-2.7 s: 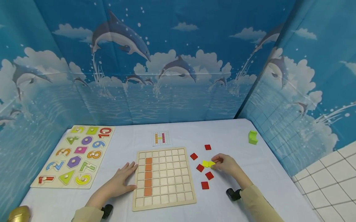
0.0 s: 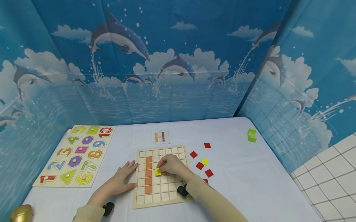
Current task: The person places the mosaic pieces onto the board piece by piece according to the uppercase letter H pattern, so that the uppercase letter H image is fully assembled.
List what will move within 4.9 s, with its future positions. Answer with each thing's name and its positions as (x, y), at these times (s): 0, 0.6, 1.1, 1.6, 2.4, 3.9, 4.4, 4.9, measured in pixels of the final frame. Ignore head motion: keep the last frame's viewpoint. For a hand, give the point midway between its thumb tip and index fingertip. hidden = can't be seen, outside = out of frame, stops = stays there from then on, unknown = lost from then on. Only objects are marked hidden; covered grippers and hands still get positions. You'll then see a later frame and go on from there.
yellow square tile: (205, 162) (205, 162) (205, 162) (205, 162) (205, 162) (205, 161) (203, 157) (183, 160)
right hand: (163, 170) (162, 171) (164, 170) (189, 160) (212, 156) (211, 162) (209, 156) (189, 158)

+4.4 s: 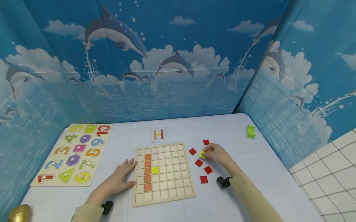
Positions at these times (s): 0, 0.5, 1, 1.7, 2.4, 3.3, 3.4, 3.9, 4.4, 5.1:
yellow square tile: (202, 155) (182, 157) (166, 165) (163, 168) stops
right hand: (208, 153) (188, 156) (171, 164) (169, 167) (168, 168) (208, 162) (212, 162) (214, 162) (213, 166) (213, 172)

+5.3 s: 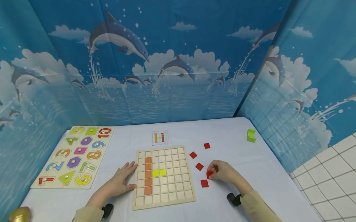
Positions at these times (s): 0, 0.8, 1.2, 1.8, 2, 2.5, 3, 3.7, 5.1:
red square tile: (210, 174) (194, 159) (179, 153) (170, 157) stops
right hand: (214, 175) (199, 159) (184, 154) (174, 156) (174, 157) (174, 157) (191, 156) (208, 158) (203, 165)

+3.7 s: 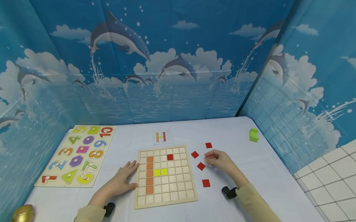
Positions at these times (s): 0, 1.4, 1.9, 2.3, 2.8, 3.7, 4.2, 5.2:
red square tile: (201, 166) (201, 163) (201, 165) (192, 161) (176, 160) (172, 163) stops
right hand: (210, 158) (205, 165) (206, 167) (197, 161) (181, 159) (177, 161) (177, 162) (204, 147)

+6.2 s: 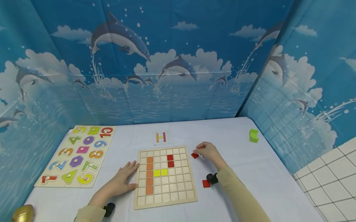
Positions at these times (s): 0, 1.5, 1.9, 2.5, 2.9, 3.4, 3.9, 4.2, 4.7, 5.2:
red square tile: (195, 155) (194, 156) (184, 161) (174, 167) (173, 170) stops
right hand: (201, 150) (199, 157) (189, 162) (179, 167) (177, 169) (177, 171) (180, 170) (191, 168) (211, 171) (211, 176)

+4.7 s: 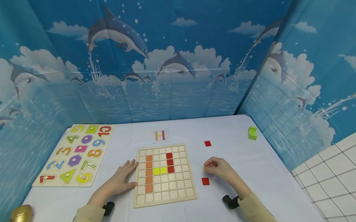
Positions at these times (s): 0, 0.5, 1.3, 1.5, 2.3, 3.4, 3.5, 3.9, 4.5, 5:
red square tile: (205, 181) (205, 181) (206, 181) (205, 181) (207, 181) (178, 174) (176, 174) (173, 176) stops
right hand: (210, 169) (210, 174) (209, 178) (209, 180) (211, 183) (183, 173) (181, 173) (179, 176) stops

